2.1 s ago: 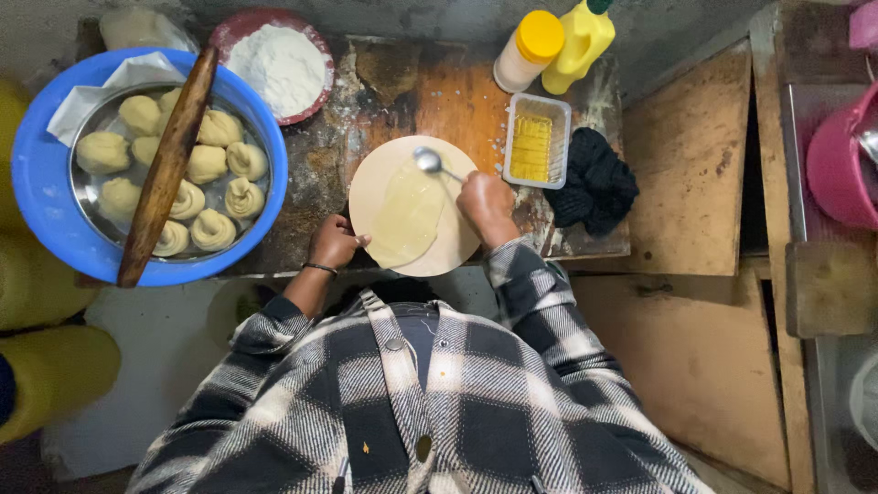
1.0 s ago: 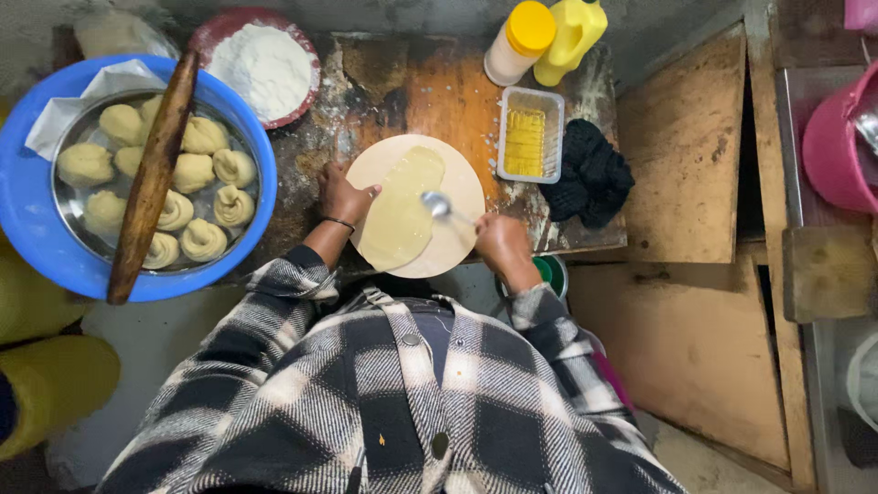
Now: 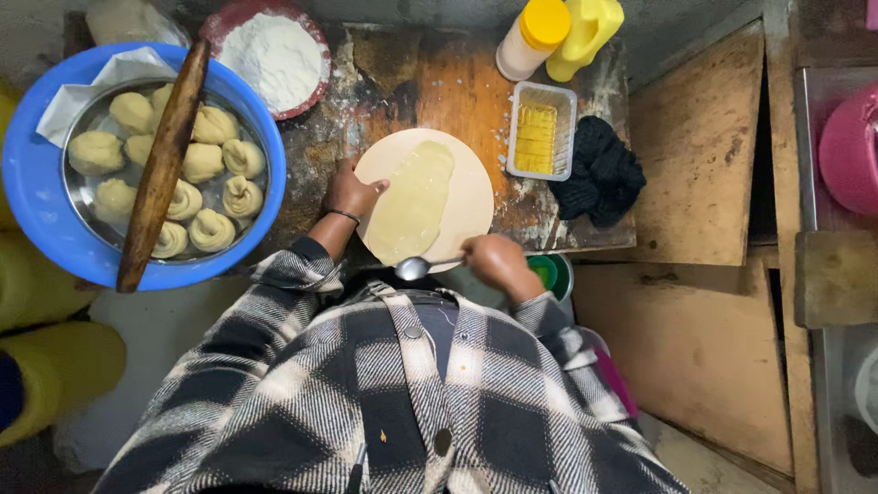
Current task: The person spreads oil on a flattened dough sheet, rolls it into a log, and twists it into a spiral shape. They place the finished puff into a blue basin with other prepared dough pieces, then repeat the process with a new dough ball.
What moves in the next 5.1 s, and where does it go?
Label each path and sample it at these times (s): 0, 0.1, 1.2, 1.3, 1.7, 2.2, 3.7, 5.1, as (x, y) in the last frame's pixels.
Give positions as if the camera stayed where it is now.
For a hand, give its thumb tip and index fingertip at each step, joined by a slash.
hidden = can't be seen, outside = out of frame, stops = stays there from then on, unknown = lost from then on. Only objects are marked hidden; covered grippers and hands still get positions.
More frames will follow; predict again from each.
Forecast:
metal spoon: (431, 263) (461, 238) (545, 131) stops
left hand: (386, 182)/(356, 164) (386, 182)/(355, 166) (313, 212)/(317, 226) (302, 217)/(307, 228) (314, 205)/(322, 218) (387, 171)/(385, 181) (361, 179)/(381, 194) (467, 149)/(464, 142)
right hand: (466, 258)/(466, 256) (502, 236)/(498, 240) (251, 52)/(258, 57) (253, 45)/(264, 52) (299, 49)/(299, 37) (442, 152)/(430, 148) (467, 154)/(463, 154) (440, 241)/(442, 240)

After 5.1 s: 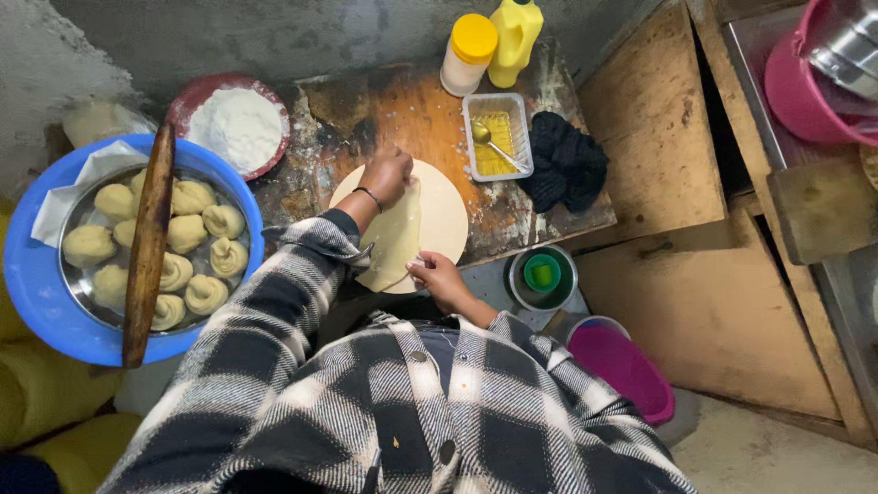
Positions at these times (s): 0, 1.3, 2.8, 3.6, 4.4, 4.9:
piece of pale dough: (395, 233) (387, 179) (382, 226) (384, 235) stops
left hand: (414, 176)/(408, 170) (366, 122)/(363, 119) (343, 225)/(332, 213) (331, 236)/(337, 235) (334, 228)/(335, 224) (332, 241)/(335, 231)
right hand: (408, 266)/(411, 265) (421, 215)/(416, 204) (416, 209)/(414, 192) (428, 217)/(417, 217) (442, 210)/(430, 207) (438, 225)/(435, 218)

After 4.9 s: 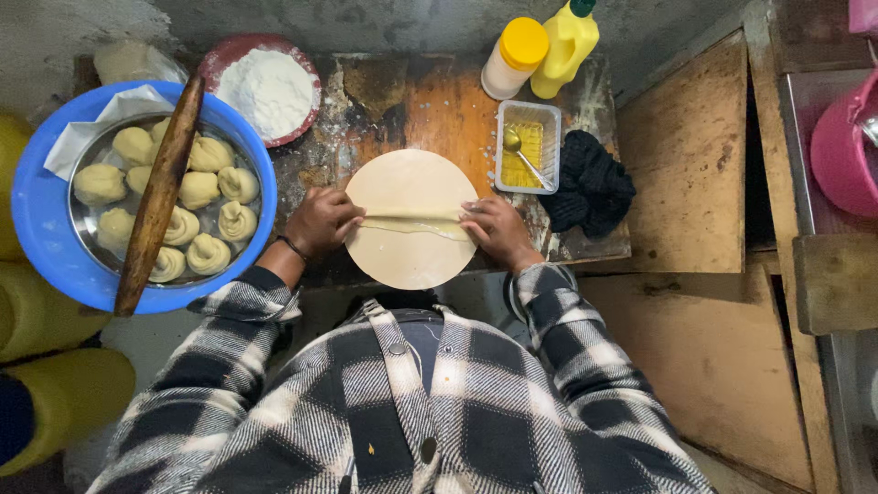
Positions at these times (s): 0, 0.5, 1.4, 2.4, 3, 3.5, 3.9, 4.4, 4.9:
left hand: (356, 221)/(361, 212) (356, 215)/(358, 210) (360, 232)/(355, 221) (344, 217)/(339, 212) (328, 220)/(327, 219) (325, 216)/(328, 216) (325, 221)/(324, 221) (324, 221)/(324, 221) (325, 224)/(317, 238)
right hand: (465, 225)/(462, 217) (467, 225)/(466, 213) (472, 237)/(473, 225) (487, 206)/(487, 202) (489, 207)/(490, 204) stops

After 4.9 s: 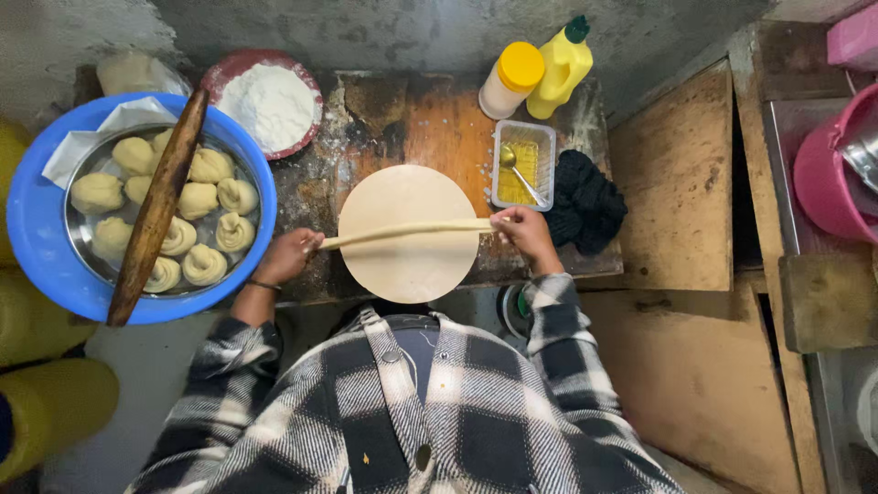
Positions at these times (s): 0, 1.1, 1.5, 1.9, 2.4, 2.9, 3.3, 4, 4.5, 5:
piece of pale dough: (407, 228) (425, 237) (382, 237) (404, 229) (410, 233) (397, 223) (404, 235) (427, 234) (427, 233) (370, 220)
left hand: (325, 238)/(317, 252) (336, 237)/(330, 241) (327, 233)/(322, 238) (325, 228)/(323, 229) (332, 219)/(327, 221) (323, 220)/(319, 225) (344, 227)/(340, 233) (354, 225)/(358, 227) (368, 236)/(369, 222) (359, 216)/(356, 206)
right hand: (492, 224)/(494, 224) (350, 261)/(339, 240) (382, 247)/(389, 234) (410, 241)/(417, 228) (421, 244)/(426, 227) (440, 233)/(438, 219) (395, 249)/(400, 209) (367, 235)/(365, 223) (369, 240)/(365, 230) (384, 227)/(376, 210)

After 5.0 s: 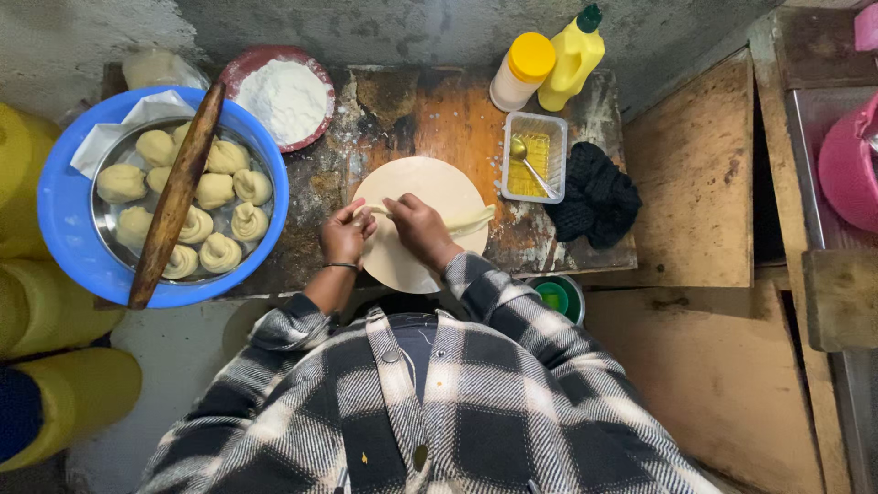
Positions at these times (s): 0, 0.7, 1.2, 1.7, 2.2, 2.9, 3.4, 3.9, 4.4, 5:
piece of pale dough: (379, 211) (374, 217) (376, 213) (372, 211) (373, 206) (377, 211) (368, 202) (377, 217) (358, 193) (372, 196)
left hand: (368, 208)/(365, 198) (378, 220)/(377, 201) (367, 208)/(366, 203) (381, 214)/(381, 194) (359, 197)/(360, 193) (377, 206)/(381, 200) (356, 192)/(358, 189) (369, 197)/(383, 207) (348, 182)/(350, 176) (371, 183)/(370, 181)

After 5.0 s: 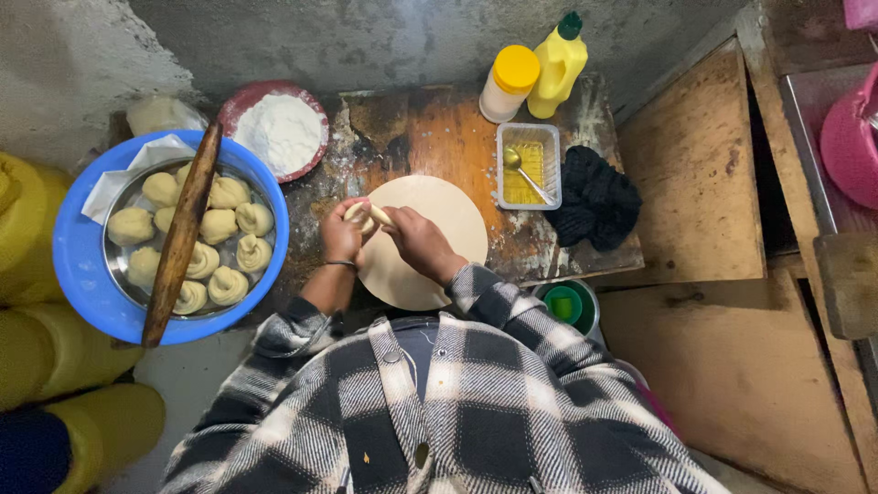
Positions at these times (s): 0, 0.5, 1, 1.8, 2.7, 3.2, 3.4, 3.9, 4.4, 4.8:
piece of pale dough: (366, 215) (379, 222) (364, 213) (379, 203) (389, 200) (383, 218) (378, 215) (365, 205) (376, 217) (374, 222)
left hand: (366, 203)/(366, 201) (369, 208)/(385, 214) (360, 204)/(371, 202) (387, 201)/(384, 185) (365, 186)/(381, 189) (391, 205)/(401, 191) (386, 207)/(393, 193) (366, 189)/(364, 177) (379, 210)/(380, 198) (377, 212)/(383, 200)
right hand: (383, 231)/(383, 210) (387, 231)/(393, 225) (400, 213)/(396, 204) (393, 220)/(397, 207) (384, 221)/(391, 192) (389, 235)/(390, 204) (394, 231)/(390, 202) (389, 212)/(384, 199) (382, 238)/(380, 194) (396, 233)/(385, 206)

